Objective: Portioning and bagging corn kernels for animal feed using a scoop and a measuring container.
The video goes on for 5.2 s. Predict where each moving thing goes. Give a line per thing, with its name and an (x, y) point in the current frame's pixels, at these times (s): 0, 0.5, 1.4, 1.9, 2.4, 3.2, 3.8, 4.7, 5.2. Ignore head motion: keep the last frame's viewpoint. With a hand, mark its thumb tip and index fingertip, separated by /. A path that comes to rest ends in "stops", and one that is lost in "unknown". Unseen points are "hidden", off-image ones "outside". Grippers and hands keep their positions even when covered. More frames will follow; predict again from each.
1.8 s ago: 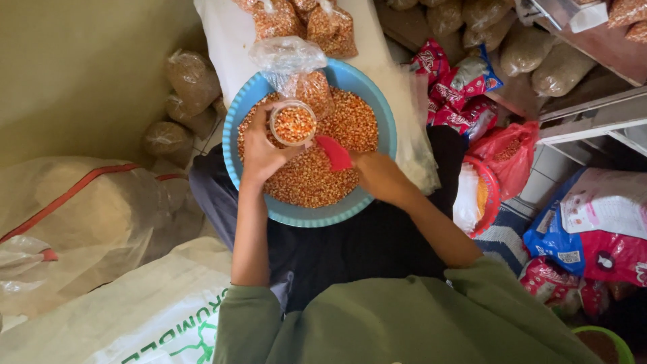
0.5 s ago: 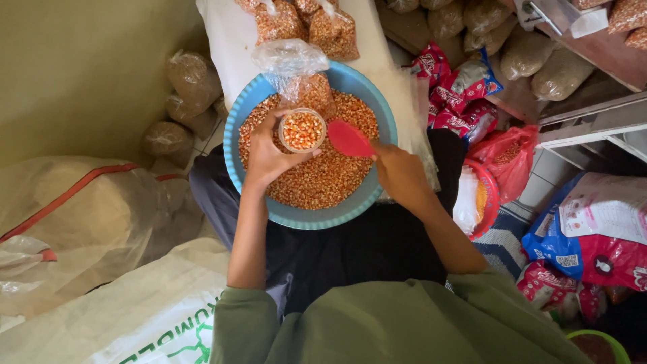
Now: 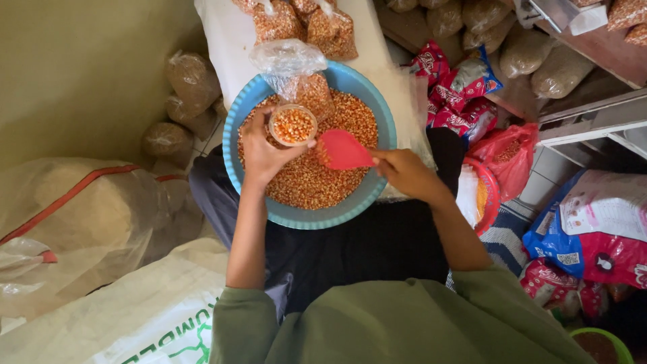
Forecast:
pink plastic scoop: (349, 152) (342, 120) (362, 116) (325, 118) (315, 125) (329, 132) (325, 141) (346, 150) (346, 150)
clear plastic measuring cup: (293, 126) (308, 135) (307, 133) (309, 142) (309, 143) (305, 143) (306, 146) (338, 142) (349, 135)
left hand: (315, 139)/(279, 109) (323, 159)/(301, 113) (322, 153)/(286, 94) (325, 159)/(293, 95) (331, 160)/(280, 87) (328, 161)/(282, 89) (330, 162)/(285, 90) (355, 169)/(300, 95) (280, 53)/(280, 63)
right hand: (378, 161)/(362, 150) (374, 145)/(362, 123) (392, 142)/(383, 121) (357, 148)/(349, 123) (347, 148)/(336, 125) (361, 154)/(350, 134) (364, 157)/(346, 138) (335, 172)/(343, 120) (334, 161)/(352, 113)

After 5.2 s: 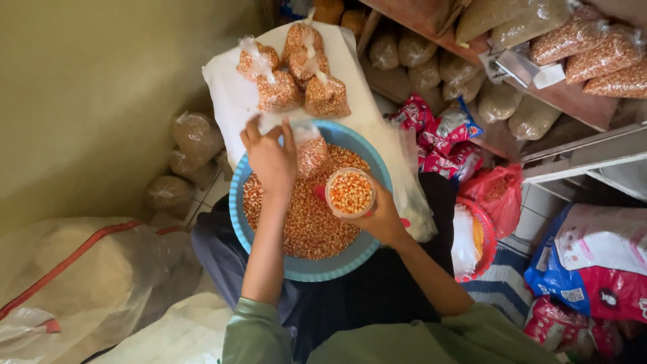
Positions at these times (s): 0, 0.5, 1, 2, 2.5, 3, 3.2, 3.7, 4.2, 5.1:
clear plastic measuring cup: (351, 193) (336, 187) (343, 172) (344, 167) (346, 167) (345, 164) (343, 162) (342, 155) (349, 147) (327, 210)
clear plastic bag of corn kernels: (308, 152) (312, 161) (315, 165) (320, 168) (320, 169) (312, 174) (308, 175) (307, 175) (299, 155) (306, 157)
left hand: (286, 124)/(286, 131) (325, 178)/(318, 154) (322, 176)/(322, 153) (324, 187)/(321, 150) (327, 189)/(322, 152) (331, 186)/(323, 149) (332, 183)/(322, 149) (331, 182)/(324, 151) (280, 139)/(270, 116) (291, 140)/(296, 130)
right hand: (338, 218)/(352, 173) (327, 214)/(329, 169) (333, 196)/(342, 164) (339, 193)/(350, 164) (333, 197)/(358, 164) (341, 181)/(365, 160) (328, 177)/(358, 158) (326, 162)/(365, 163) (347, 175)/(345, 150) (326, 152)/(323, 152)

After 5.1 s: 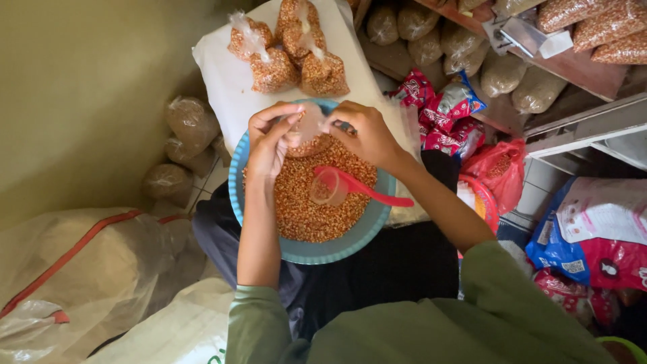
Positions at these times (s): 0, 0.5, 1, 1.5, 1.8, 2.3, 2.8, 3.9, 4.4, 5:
clear plastic bag of corn kernels: (306, 133) (314, 131) (304, 131) (296, 139) (296, 136) (307, 151) (298, 154) (310, 143) (310, 142) (315, 141)
left hand: (291, 117)/(295, 106) (322, 156)/(297, 76) (300, 124)/(306, 127) (253, 69)/(286, 88) (370, 185)/(361, 150) (336, 124)/(314, 134) (292, 112)/(296, 106) (297, 128)/(277, 116) (302, 130)/(289, 107) (312, 136)/(291, 119)
right hand: (327, 128)/(324, 128) (349, 104)/(341, 103) (310, 144)/(309, 106) (295, 144)/(288, 138) (313, 154)/(303, 146) (308, 154)/(301, 141) (303, 158)/(294, 152) (300, 132)/(290, 128) (306, 114)/(302, 106) (298, 117)/(303, 110)

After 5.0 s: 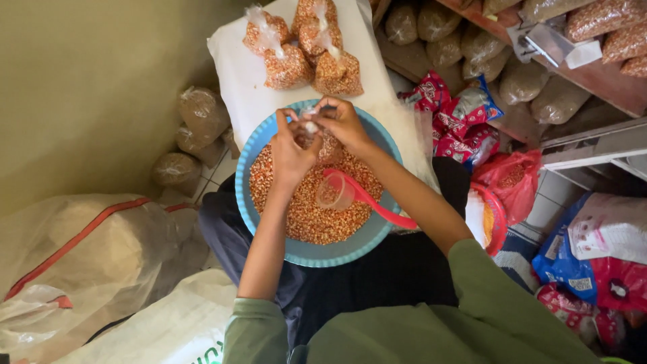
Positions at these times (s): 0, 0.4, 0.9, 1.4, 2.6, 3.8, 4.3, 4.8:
clear plastic bag of corn kernels: (322, 144) (321, 144) (322, 139) (323, 137) (323, 133) (314, 137) (313, 134) (308, 135)
left hand: (320, 138)/(299, 121) (322, 135)/(297, 116) (312, 128)/(303, 107) (312, 119)/(290, 102) (307, 118)/(314, 106) (288, 111)/(290, 109) (295, 105)/(297, 105) (285, 97)/(284, 99)
right hand: (307, 117)/(312, 110) (306, 118)/(305, 112) (314, 129)/(308, 117) (314, 119)/(311, 107) (317, 113)/(321, 103) (309, 131)/(308, 122) (311, 125)/(308, 114) (302, 162)/(301, 115)

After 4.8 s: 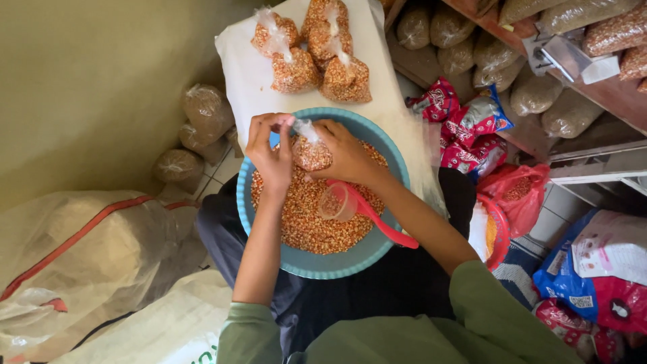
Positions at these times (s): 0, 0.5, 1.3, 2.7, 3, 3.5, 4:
pink plastic scoop: (362, 205) (362, 205) (362, 205) (372, 172) (370, 160) (318, 172) (329, 189)
clear plastic measuring cup: (338, 202) (338, 202) (338, 202) (337, 217) (328, 194) (254, 172) (253, 172)
clear plastic bag of corn kernels: (312, 152) (332, 160) (290, 86) (303, 102) stops
left hand: (291, 116)/(290, 117) (323, 135)/(322, 143) (255, 111)/(278, 114) (348, 241)/(337, 186) (341, 222)/(323, 177) (273, 173)/(213, 163) (282, 173)/(212, 171)
right hand: (305, 179)/(306, 130) (321, 159)/(325, 133) (301, 105)/(304, 88) (387, 196)/(383, 176) (388, 190)/(387, 166) (351, 186)/(335, 174) (354, 190)/(344, 193)

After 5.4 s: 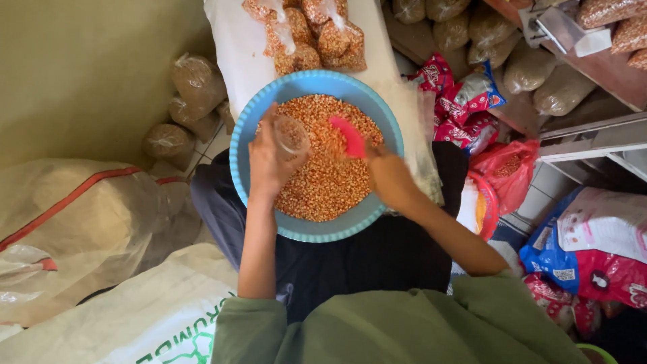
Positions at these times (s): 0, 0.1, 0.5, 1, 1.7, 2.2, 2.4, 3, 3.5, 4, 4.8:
pink plastic scoop: (351, 139) (348, 145) (365, 135) (350, 122) (335, 130) (342, 130) (345, 120) (338, 130) (329, 119) (337, 126) (334, 133)
clear plastic measuring cup: (289, 136) (293, 141) (303, 142) (304, 140) (305, 140) (290, 135) (300, 138) (291, 134) (299, 137) (291, 133) (294, 133)
left hand: (311, 154)/(274, 105) (311, 157)/(279, 111) (323, 167)/(297, 118) (328, 162)/(295, 111) (330, 159)/(293, 106) (315, 147)/(273, 106) (324, 152)/(280, 105) (315, 144)/(270, 102) (326, 151)/(278, 102) (311, 145)/(272, 101) (312, 148)/(281, 101)
right hand: (370, 173)/(362, 144) (361, 168)/(357, 153) (384, 157)/(378, 142) (371, 148)/(366, 126) (355, 154)/(351, 133) (362, 153)/(353, 142) (373, 143)/(364, 129) (354, 151)/(345, 140) (351, 147)/(345, 127) (359, 149)/(351, 143) (351, 154)/(343, 144)

